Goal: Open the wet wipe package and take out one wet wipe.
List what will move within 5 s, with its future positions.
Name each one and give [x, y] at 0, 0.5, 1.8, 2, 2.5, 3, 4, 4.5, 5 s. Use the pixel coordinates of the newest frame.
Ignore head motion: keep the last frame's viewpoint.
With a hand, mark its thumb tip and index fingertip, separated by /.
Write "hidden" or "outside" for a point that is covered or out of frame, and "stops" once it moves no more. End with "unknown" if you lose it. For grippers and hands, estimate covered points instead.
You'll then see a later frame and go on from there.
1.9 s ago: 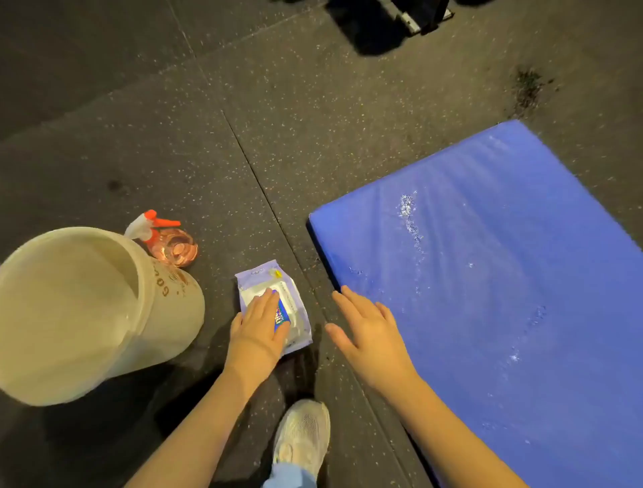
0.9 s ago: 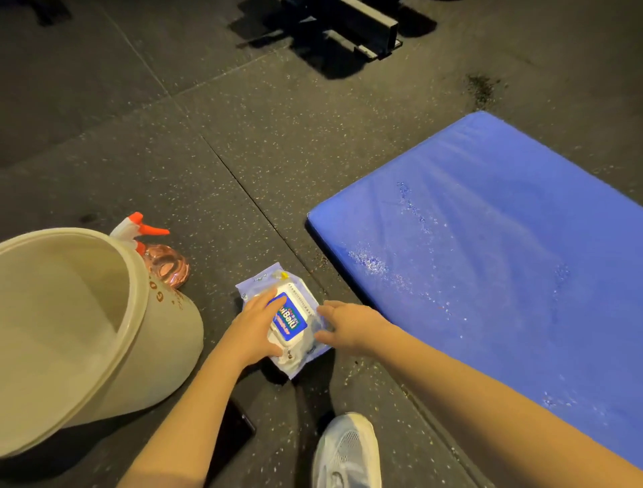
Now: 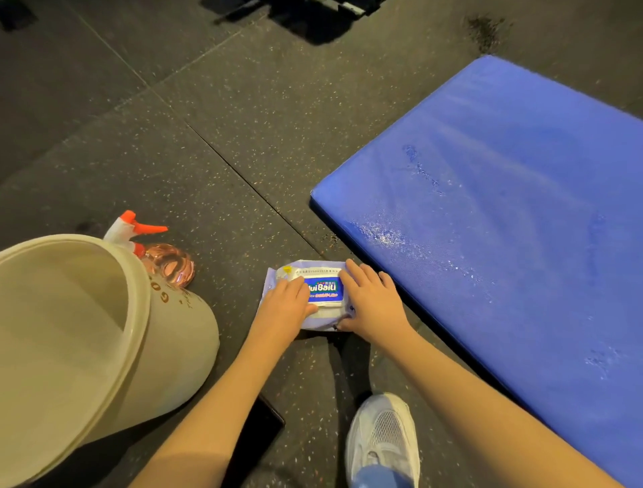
white wet wipe: hidden hidden hidden hidden hidden hidden hidden [320, 288] [354, 232]
left hand: [312, 310]/[306, 283] [300, 247]/[292, 242] [323, 292]/[320, 283] [303, 316]/[309, 307] [308, 298]/[299, 304] [299, 291]/[299, 270] [293, 300]/[302, 297] [293, 299]/[303, 295] [292, 293]/[301, 286]
right hand: [334, 317]/[339, 265] [342, 315]/[346, 289] [342, 295]/[342, 292] [341, 296]/[342, 294] [327, 297]/[326, 296] [314, 289]/[320, 286] [325, 292]/[325, 294] [328, 278]/[327, 279] [395, 201]/[390, 203]

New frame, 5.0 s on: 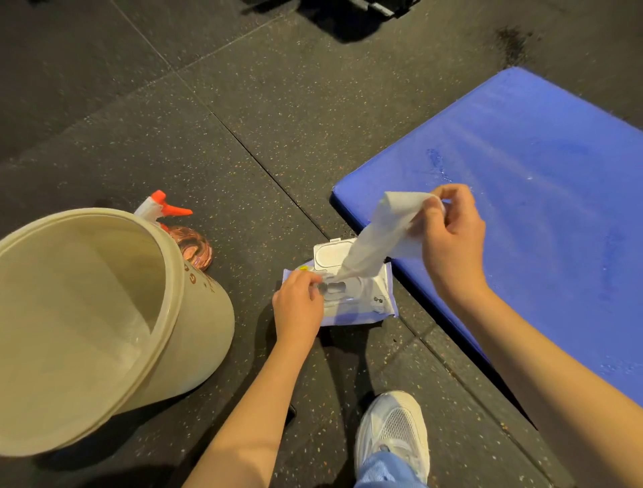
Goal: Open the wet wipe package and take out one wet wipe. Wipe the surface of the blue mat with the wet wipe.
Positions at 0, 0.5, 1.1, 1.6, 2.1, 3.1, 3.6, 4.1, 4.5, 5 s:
lavender wet wipe package: [340, 294] [340, 290] [345, 291] [347, 292] [332, 305] [334, 310] stops
white wet wipe: [387, 227] [379, 277] [387, 288] [411, 306] [392, 327] [527, 322] [512, 328] [549, 340] [598, 345] outside
blue padded gym mat: [522, 226] [522, 226] [522, 226] [522, 226] [522, 226] [522, 226] outside outside outside outside
left hand: [311, 284]/[320, 279] [329, 305]/[339, 282] [328, 250]/[314, 232] [354, 307]/[341, 295] [354, 312]/[351, 273] [432, 327]/[452, 286] [413, 312]/[448, 283] [454, 274]/[471, 268] [477, 264]/[495, 262] [529, 318]/[542, 283]
right hand: [431, 200]/[426, 202] [362, 303]/[368, 296] [397, 282]/[393, 282] [419, 283]/[415, 283] [386, 302]/[382, 303] [532, 329]/[544, 330] [516, 347]/[521, 352] [535, 420]/[545, 354] [581, 428]/[594, 364] outside

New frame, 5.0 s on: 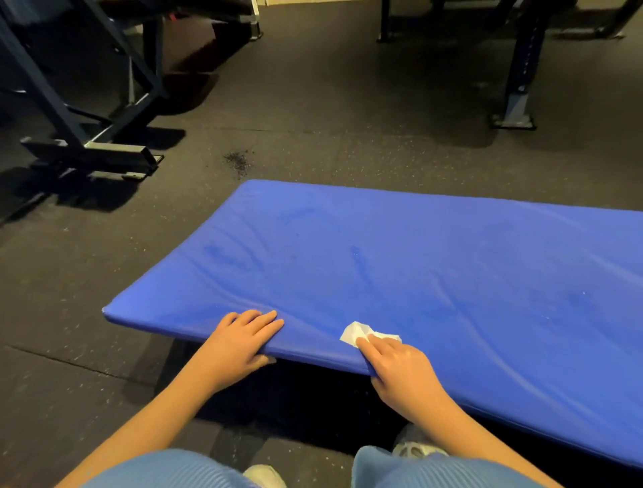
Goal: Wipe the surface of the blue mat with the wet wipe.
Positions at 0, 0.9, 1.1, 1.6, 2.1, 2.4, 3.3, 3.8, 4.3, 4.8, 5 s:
white wet wipe: [364, 335] [387, 364] [428, 392] [437, 411] [334, 378] [311, 401] [291, 362] [235, 396] [223, 370] [178, 394] [197, 366]
blue padded gym mat: [407, 297] [386, 301] [409, 317] [420, 324] [333, 315] stops
left hand: [270, 361]/[275, 328] [286, 388]/[291, 351] [322, 422]/[320, 388] [294, 367]/[298, 344] [269, 370]/[275, 348] [268, 369]/[274, 349] [219, 366]/[214, 351] [199, 373]/[200, 356] [184, 377]/[195, 372] [170, 369]/[191, 373] [169, 368]/[193, 373]
right hand: [385, 384]/[367, 358] [416, 420]/[385, 374] [462, 449]/[422, 402] [444, 454]/[428, 412] [343, 389]/[345, 397] [323, 412]/[323, 418] [295, 374]/[300, 378] [244, 410]/[251, 414] [235, 386]/[227, 376] [204, 411]/[196, 409] [218, 374]/[207, 369]

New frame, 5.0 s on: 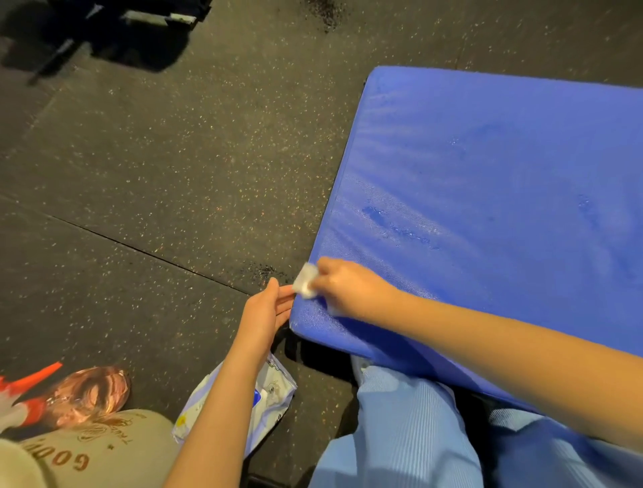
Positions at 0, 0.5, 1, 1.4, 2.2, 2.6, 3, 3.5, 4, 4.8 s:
white wet wipe: [306, 282] [343, 303] [387, 298] [372, 274] [337, 233] [349, 226] [366, 257] [391, 248] [417, 228] [389, 241]
left hand: [273, 280]/[299, 289] [303, 295]/[305, 281] [309, 284]/[301, 273] [308, 274]/[302, 266] [296, 279]/[309, 272] [300, 277]/[306, 271] [321, 275]/[304, 255] [332, 275]/[322, 261] [340, 273]/[325, 274] [341, 267]/[325, 249]
right hand: [334, 295]/[318, 287] [361, 325]/[356, 324] [403, 308]/[400, 304] [393, 296]/[394, 292] [353, 245]/[345, 242] [362, 245]/[357, 242] [377, 273]/[377, 274] [406, 265]/[408, 263] [422, 243]/[427, 247] [399, 249]/[399, 251]

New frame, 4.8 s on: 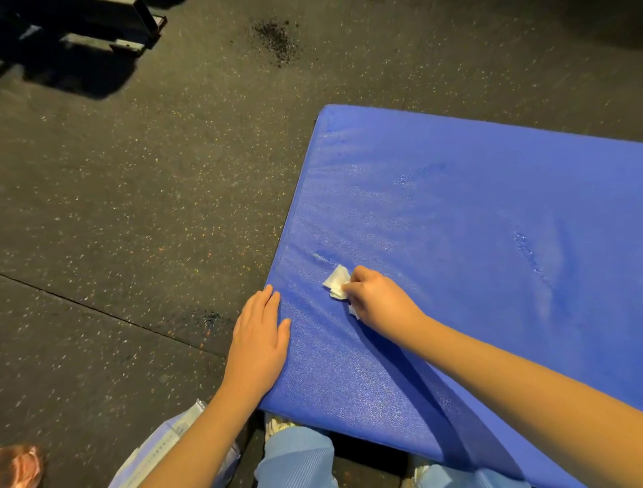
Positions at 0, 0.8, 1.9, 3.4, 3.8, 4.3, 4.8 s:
white wet wipe: [340, 285] [338, 309] [300, 284] [337, 233] [327, 226] [282, 253] [297, 220]
left hand: [288, 317]/[275, 293] [286, 319]/[275, 290] [285, 304]/[274, 277] [290, 294]/[283, 275] [290, 296]/[281, 281] stops
right hand: [349, 293]/[351, 294] [358, 322]/[357, 320] [321, 302]/[320, 302] [349, 253]/[356, 245] [341, 241]/[346, 238] [306, 268]/[304, 269] [310, 223]/[309, 221]

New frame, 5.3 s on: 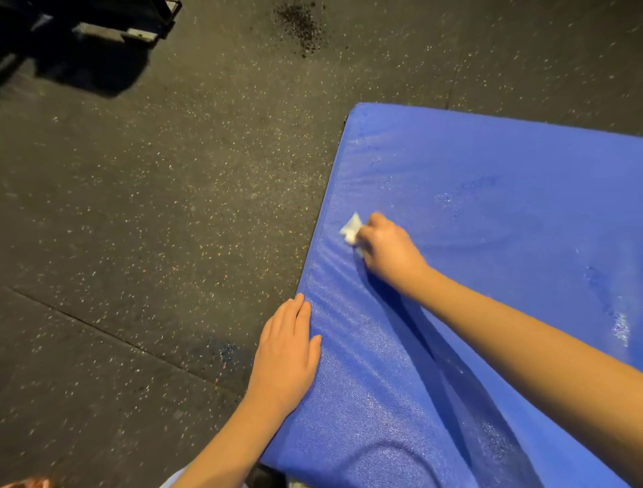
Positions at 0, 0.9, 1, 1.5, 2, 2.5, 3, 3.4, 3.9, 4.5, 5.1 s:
white wet wipe: [353, 231] [357, 221] [365, 206] [331, 217] [347, 208] [333, 184] [382, 138] [400, 152] [410, 113] [412, 51] outside
blue padded gym mat: [472, 307] [472, 307] [472, 307] [462, 283] [468, 273] [471, 256] [476, 259] [474, 262] [496, 239] [503, 228] [508, 226]
left hand: [314, 336]/[304, 314] [329, 263]/[318, 238] [328, 251]/[318, 231] [325, 253]/[319, 230] [321, 183]/[330, 200] [334, 179]/[344, 181] [344, 154]/[353, 165] [337, 177]/[344, 173] [368, 116]/[361, 123] [371, 94]/[381, 91] [378, 76]/[378, 111]
right hand: [364, 245]/[369, 244] [370, 230]/[372, 229] [378, 213]/[379, 216] [345, 228]/[343, 231] [358, 217]/[348, 217] [351, 194]/[348, 200] [395, 144]/[392, 154] [415, 160]/[412, 166] [426, 121]/[426, 130] [416, 61]/[415, 80] outside/[424, 5]

